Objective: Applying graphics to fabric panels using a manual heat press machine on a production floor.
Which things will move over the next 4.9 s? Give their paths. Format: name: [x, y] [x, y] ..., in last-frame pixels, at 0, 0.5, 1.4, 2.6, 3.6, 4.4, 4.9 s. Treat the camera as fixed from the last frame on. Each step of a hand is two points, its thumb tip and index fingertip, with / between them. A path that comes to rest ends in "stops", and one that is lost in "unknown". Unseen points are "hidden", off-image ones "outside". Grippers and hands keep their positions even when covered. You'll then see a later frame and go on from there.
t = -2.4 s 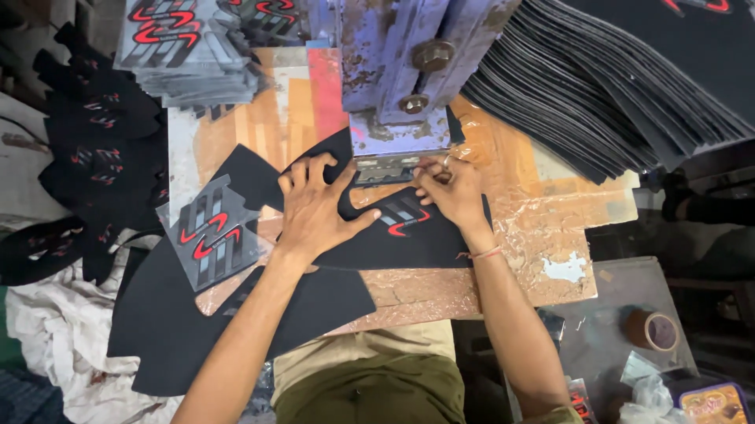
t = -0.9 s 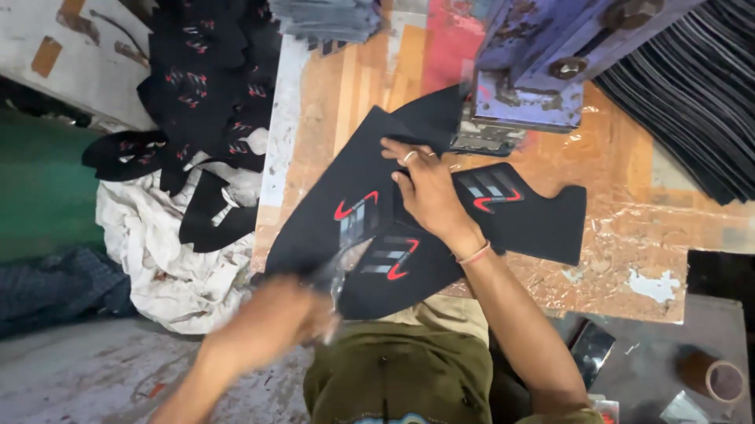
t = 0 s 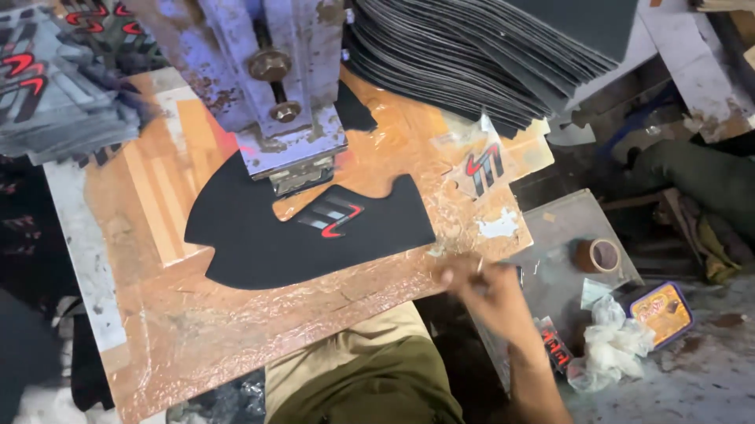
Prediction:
black fabric panel with logo: [262, 230] [263, 239] [176, 379] [119, 411] stops
black fabric panel with logo: hidden outside outside [289, 243] [286, 243] [287, 258] [284, 255]
clear logo transfer sheet: [481, 167] [481, 192] [489, 222] [489, 222] [313, 173] stops
left hand: [113, 343]/[58, 306] [240, 188]/[196, 143] [148, 330]/[80, 312] [296, 201]/[242, 156] [304, 250]/[270, 206] [308, 237]/[265, 184] [304, 237]/[265, 186]
right hand: [445, 286]/[437, 274] [477, 192]/[483, 181] outside [364, 177]/[371, 160] [345, 173]/[344, 159] [340, 178]/[345, 156] [338, 177]/[341, 158]

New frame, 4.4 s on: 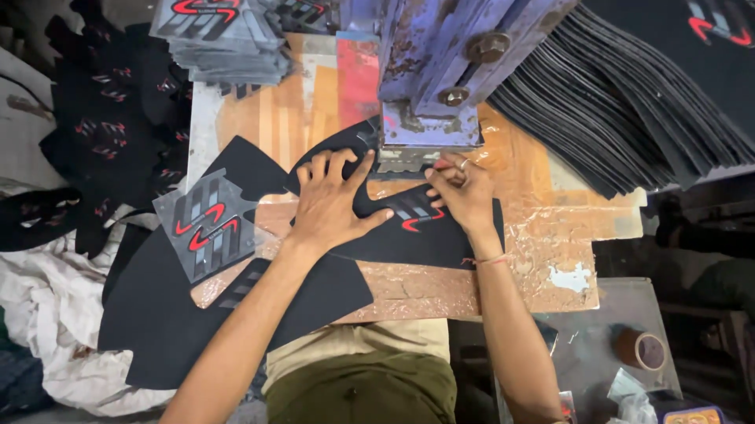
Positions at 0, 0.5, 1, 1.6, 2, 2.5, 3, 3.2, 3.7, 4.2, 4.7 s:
black fabric panel with logo: [183, 324] [183, 324] [183, 324] [183, 324] [241, 330] [220, 314] hidden hidden hidden hidden hidden
black fabric panel with logo: [366, 230] [367, 225] [371, 227] [328, 216] [338, 200] [338, 200] [338, 200] [338, 200] [351, 204] [356, 236] [250, 305]
black fabric panel with logo: hidden hidden hidden hidden hidden hidden hidden hidden [694, 60] [689, 33] outside
clear logo transfer sheet: [399, 165] [400, 165] [398, 162] hidden hidden hidden hidden hidden hidden [375, 176] [218, 236]
clear logo transfer sheet: [206, 227] [206, 227] [206, 227] [212, 256] [250, 246] [323, 353] [537, 187] [537, 187] [551, 234] [565, 262] [565, 262]
left hand: [389, 216]/[369, 155] [386, 215]/[370, 157] [389, 217]/[372, 157] [196, 243]/[166, 229] [244, 215]/[231, 208] [324, 349]/[324, 329] [161, 292]/[132, 248] [135, 256]/[112, 229] [354, 139]/[339, 112] [345, 153]/[332, 132] [262, 254]/[200, 199]
right hand: [430, 173]/[439, 154] [428, 171]/[435, 154] [429, 169]/[433, 158] [434, 246]/[436, 239] [274, 190]/[248, 161] [329, 321]/[314, 275] [484, 301]/[474, 298] [521, 251]/[529, 237] [555, 226]/[564, 217] [700, 80]/[732, 46] outside

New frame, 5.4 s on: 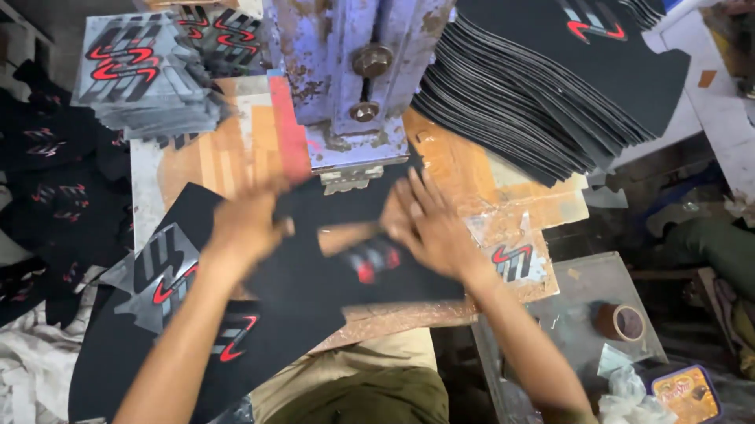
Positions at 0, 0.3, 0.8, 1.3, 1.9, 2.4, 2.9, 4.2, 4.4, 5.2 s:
black fabric panel with logo: [130, 365] [130, 365] [130, 365] [130, 365] [130, 365] [130, 365] [130, 365] [228, 349] [230, 346] hidden
black fabric panel with logo: [313, 265] [307, 240] [316, 243] [321, 250] [312, 255] [314, 253] [317, 252] [292, 219] [292, 219] [294, 235]
clear logo transfer sheet: [159, 280] [159, 280] [159, 280] [159, 280] [159, 280] [159, 280] [159, 280] [271, 273] outside hidden
clear logo transfer sheet: [510, 259] [510, 259] [507, 261] [279, 238] [340, 186] [341, 187] [342, 185] hidden hidden hidden
left hand: [292, 232]/[290, 184] [323, 199]/[281, 155] [327, 226]/[310, 193] [333, 246]/[324, 202] [335, 245]/[306, 195] [335, 244]/[310, 197] [335, 245]/[311, 196] [259, 245]/[263, 242] [266, 244]/[262, 243] [153, 113]/[124, 77]
right hand: [394, 231]/[404, 189] [388, 194]/[405, 164] [508, 257]/[531, 238] [338, 239]/[327, 225] [378, 190]/[384, 177] [376, 190]/[379, 182] [374, 190]/[377, 182] [290, 266]/[279, 254] outside [403, 272]/[405, 266]

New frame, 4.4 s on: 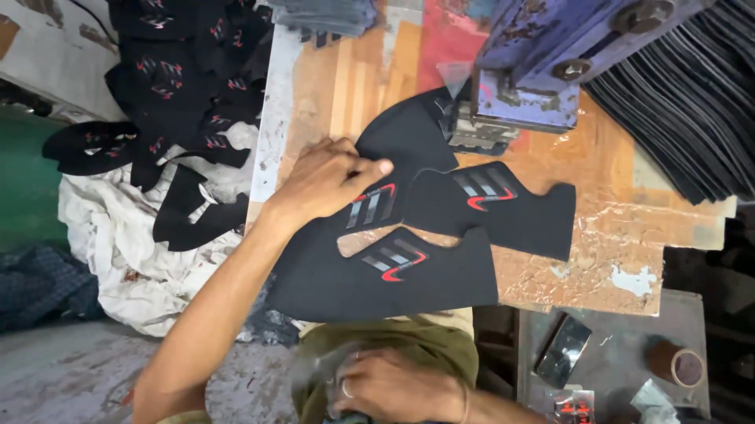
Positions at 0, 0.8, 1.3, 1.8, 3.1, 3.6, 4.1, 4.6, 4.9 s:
black fabric panel with logo: [431, 165] [422, 178] [416, 182] [425, 188] [242, 255] stops
black fabric panel with logo: hidden hidden hidden outside [413, 258] [410, 190] [415, 196] [415, 192] [420, 198]
clear logo transfer sheet: hidden outside outside [584, 260] [612, 256] [612, 256] [642, 293] [458, 154] [469, 144]
left hand: [382, 177]/[371, 174] outside outside [431, 107]/[410, 79] [446, 230]/[434, 152] [458, 160]/[438, 87] [441, 203]/[444, 155] [434, 199]/[437, 150] [446, 193]/[438, 129]
right hand: [348, 394]/[337, 381] [505, 251]/[510, 245] [495, 255]/[498, 237] [622, 276]/[633, 257] [511, 245]/[537, 201] [532, 161]/[555, 139] [677, 314]/[678, 304] [489, 174]/[487, 159] [503, 149]/[504, 143]

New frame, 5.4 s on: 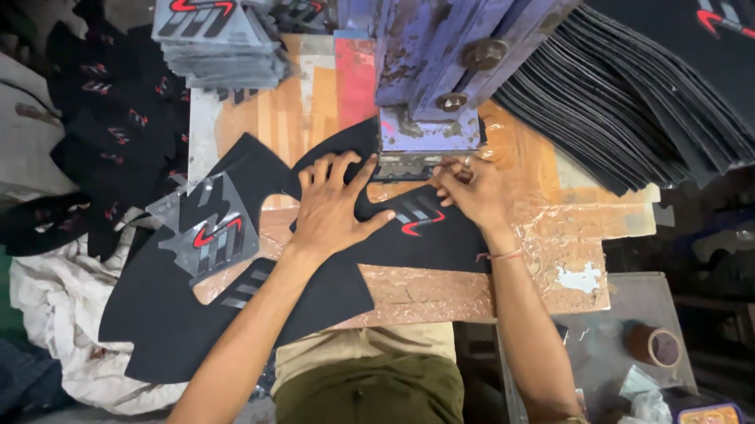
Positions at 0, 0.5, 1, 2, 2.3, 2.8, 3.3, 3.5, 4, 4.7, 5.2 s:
black fabric panel with logo: [183, 318] [183, 318] [183, 318] [234, 309] [65, 178] hidden hidden hidden hidden hidden hidden
black fabric panel with logo: [366, 230] [366, 224] [352, 209] [368, 196] [354, 202] [357, 198] [374, 211] [374, 213] [312, 257] [359, 272] [353, 211]
black fabric panel with logo: hidden hidden hidden hidden hidden hidden outside outside outside [415, 232] [376, 219]
clear logo transfer sheet: [210, 227] [210, 227] [195, 237] hidden hidden hidden hidden hidden hidden hidden hidden
clear logo transfer sheet: [407, 173] [405, 171] hidden hidden hidden hidden hidden hidden [334, 173] [221, 220] [221, 220]
clear logo transfer sheet: [198, 12] [198, 12] [198, 12] [198, 12] [198, 12] outside [336, 209] [462, 250] [565, 256] stops
left hand: [391, 216]/[372, 157] [391, 215]/[373, 158] [193, 215]/[157, 191] [246, 219]/[201, 163] [95, 228]/[107, 218] [203, 5]/outside [301, 225]/[294, 199] [372, 215]/[352, 173] [315, 185]/[290, 163] [367, 210]/[359, 170] [387, 178]/[364, 115]
right hand: [439, 170]/[440, 162] [438, 171]/[435, 165] [474, 245]/[476, 232] [338, 379]/[326, 354] [460, 266]/[460, 253] [447, 257]/[451, 250] [424, 268]/[423, 230] [485, 264]/[487, 249] [725, 68]/[753, 36] [440, 338]/[437, 323] [440, 192]/[458, 155]

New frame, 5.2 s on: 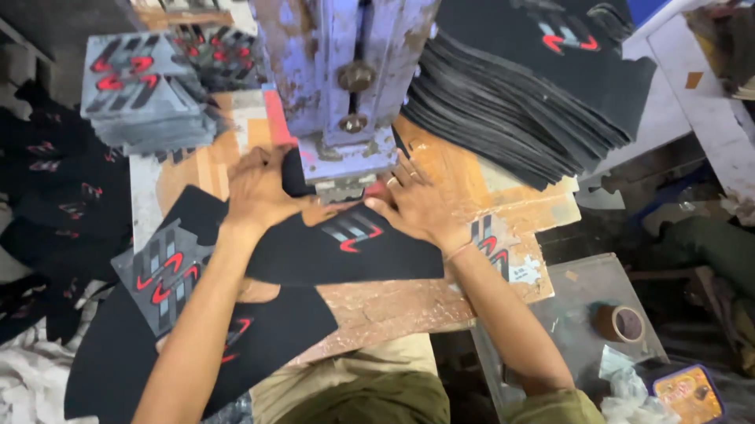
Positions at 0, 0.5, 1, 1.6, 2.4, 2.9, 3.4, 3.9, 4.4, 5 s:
black fabric panel with logo: [295, 241] [314, 244] [299, 225] [307, 257] [312, 253] [284, 237] [291, 226] [291, 226] [291, 226] [309, 271]
black fabric panel with logo: [313, 245] [323, 243] [302, 227] [309, 259] [317, 255] [289, 239] [294, 228] [294, 228] [294, 228] [312, 273]
clear logo transfer sheet: [163, 277] [163, 277] [163, 277] [163, 277] [163, 277] [169, 291] [221, 392] [374, 283] [491, 185] [485, 229]
clear logo transfer sheet: [490, 247] [482, 239] [308, 257] [337, 191] [340, 193] hidden hidden hidden hidden [314, 200]
left hand: [321, 205]/[289, 151] [327, 224]/[301, 187] [325, 247]/[316, 204] [330, 239]/[304, 190] [329, 238]/[305, 187] [165, 282]/[128, 270] [244, 416]/[238, 412] [297, 323]/[260, 256] [51, 316]/[31, 282] [302, 197]/[286, 168]
right hand: [373, 209]/[384, 174] [454, 246]/[473, 236] [374, 277]/[360, 257] [373, 185]/[375, 179] [370, 191]/[373, 185] [380, 259]/[382, 251] [223, 235]/[194, 215] [393, 294]/[394, 295] [494, 253]/[493, 239] [479, 232]/[485, 224]

